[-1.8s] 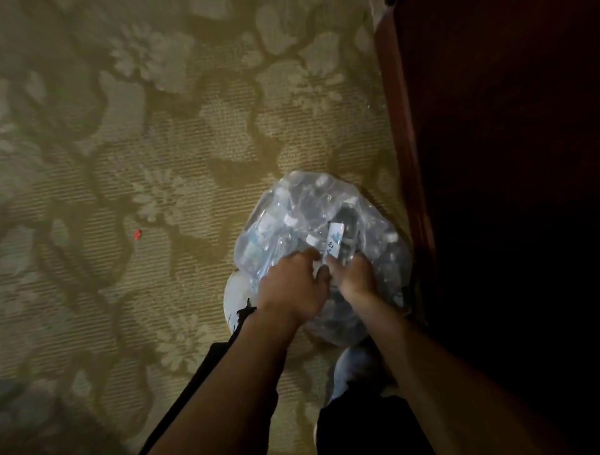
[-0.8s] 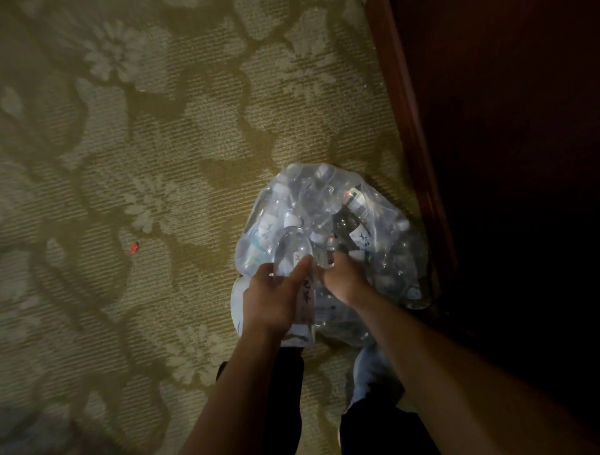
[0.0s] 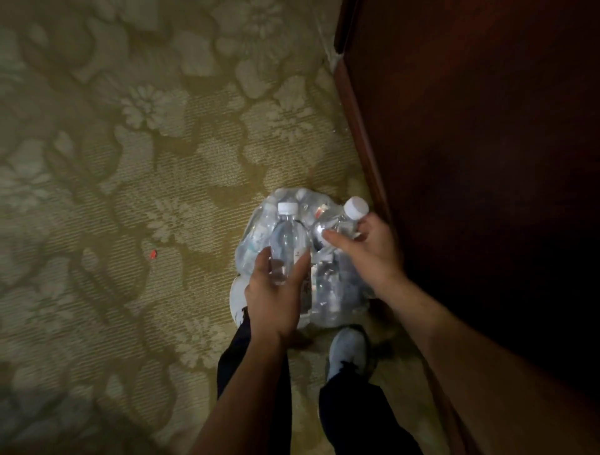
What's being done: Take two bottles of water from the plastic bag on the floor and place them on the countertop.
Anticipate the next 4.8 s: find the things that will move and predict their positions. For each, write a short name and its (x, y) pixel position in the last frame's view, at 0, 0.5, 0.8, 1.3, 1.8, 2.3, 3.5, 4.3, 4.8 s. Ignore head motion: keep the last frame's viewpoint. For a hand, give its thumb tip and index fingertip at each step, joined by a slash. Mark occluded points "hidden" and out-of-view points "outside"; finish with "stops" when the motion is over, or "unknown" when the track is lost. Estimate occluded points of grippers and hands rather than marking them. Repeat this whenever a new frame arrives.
clear water bottle with white cap and blue-white label: (290, 255) outside hidden hidden hidden hidden hidden hidden hidden

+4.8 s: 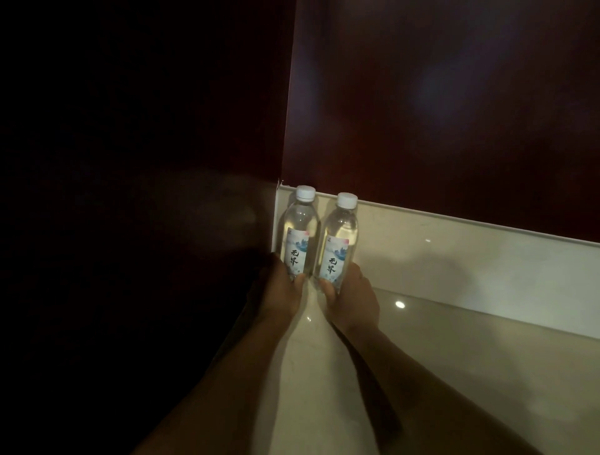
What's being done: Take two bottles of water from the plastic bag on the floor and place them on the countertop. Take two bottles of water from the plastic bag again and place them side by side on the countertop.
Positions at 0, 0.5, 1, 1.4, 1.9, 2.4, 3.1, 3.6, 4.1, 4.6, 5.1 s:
left hand: (303, 274)/(280, 261) (302, 274)/(282, 260) (306, 272)/(286, 258) (305, 273)/(284, 258) (308, 274)/(286, 266) (319, 274)/(301, 265) outside unknown
right hand: (321, 279)/(340, 270) (324, 278)/(341, 271) (324, 279)/(339, 274) (322, 279)/(338, 272) (315, 282)/(339, 275) (332, 288)/(351, 270) (407, 448)/outside unknown

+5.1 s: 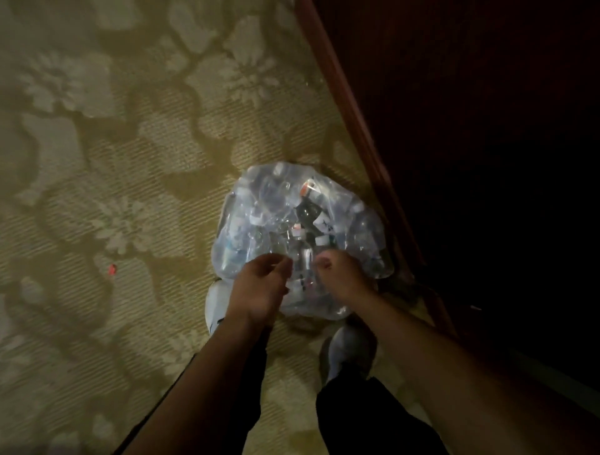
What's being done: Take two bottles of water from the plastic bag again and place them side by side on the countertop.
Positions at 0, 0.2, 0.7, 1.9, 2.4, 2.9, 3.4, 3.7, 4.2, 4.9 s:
clear water bottle with white cap and floral label: hidden hidden hidden (267, 255) (257, 254) (253, 259) (253, 261) (258, 284) hidden hidden
clear water bottle with white cap and floral label: hidden hidden hidden hidden hidden hidden (284, 216) (294, 246) hidden hidden
left hand: (286, 255)/(294, 259) (283, 245)/(288, 248) (288, 245)/(294, 252) (282, 266)/(270, 261) (250, 233)/(251, 248) (237, 243)/(254, 259) (235, 241)/(254, 258) (246, 258)/(266, 282) unknown
right hand: (312, 263)/(313, 268) (289, 291)/(297, 272) (301, 253)/(314, 228) (303, 260)/(328, 229) (265, 215)/(286, 202) (277, 220)/(285, 200) (263, 202)/(275, 201) (288, 233)/(290, 237) unknown

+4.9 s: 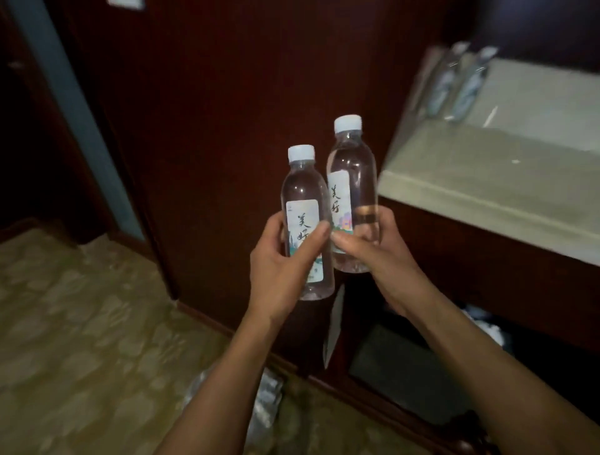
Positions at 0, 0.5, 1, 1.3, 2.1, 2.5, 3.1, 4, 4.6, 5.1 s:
clear water bottle with white cap and floral label: (307, 225) (524, 160) (529, 143) (518, 133) (499, 116) (489, 107) (485, 105) stops
clear water bottle with white cap and floral label: (352, 197) (594, 150) (570, 145) (562, 133) (535, 117) (517, 112) (514, 109) stops
left hand: (326, 229)/(309, 214) (585, 166)/(541, 133) (559, 147)/(535, 127) (536, 150)/(518, 122) (512, 138)/(490, 127) (496, 126)/(477, 117) (488, 123)/(472, 116) stops
right hand: (331, 238)/(349, 212) (562, 198)/outside (543, 173)/(559, 152) (531, 154)/(551, 136) (515, 132)/(527, 130) (494, 130)/(513, 126) stops

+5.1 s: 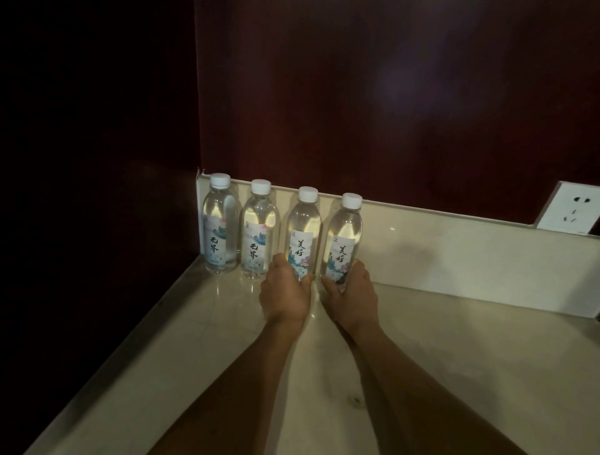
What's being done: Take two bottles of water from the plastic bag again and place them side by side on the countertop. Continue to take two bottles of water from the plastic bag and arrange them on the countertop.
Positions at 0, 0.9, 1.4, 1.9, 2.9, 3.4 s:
left hand: (310, 271)/(289, 262) (311, 271)/(287, 262) (302, 270)/(282, 261) (300, 294)/(295, 294) unknown
right hand: (324, 277)/(343, 269) (325, 278)/(343, 268) (332, 284)/(356, 268) (337, 305)/(343, 298) unknown

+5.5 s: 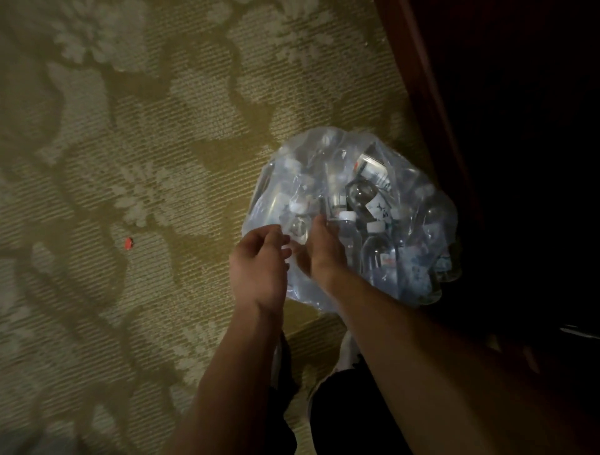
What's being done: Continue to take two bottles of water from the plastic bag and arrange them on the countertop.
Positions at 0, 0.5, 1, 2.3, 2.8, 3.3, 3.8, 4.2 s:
clear water bottle with white cap: hidden (375, 241) (309, 221) (343, 248) hidden hidden hidden hidden
clear water bottle with white cap: (380, 263) (379, 264) (379, 265) (388, 230) hidden hidden hidden hidden
left hand: (274, 231)/(286, 226) (366, 272)/(349, 215) (336, 223)/(316, 223) (366, 260)/(334, 249) unknown

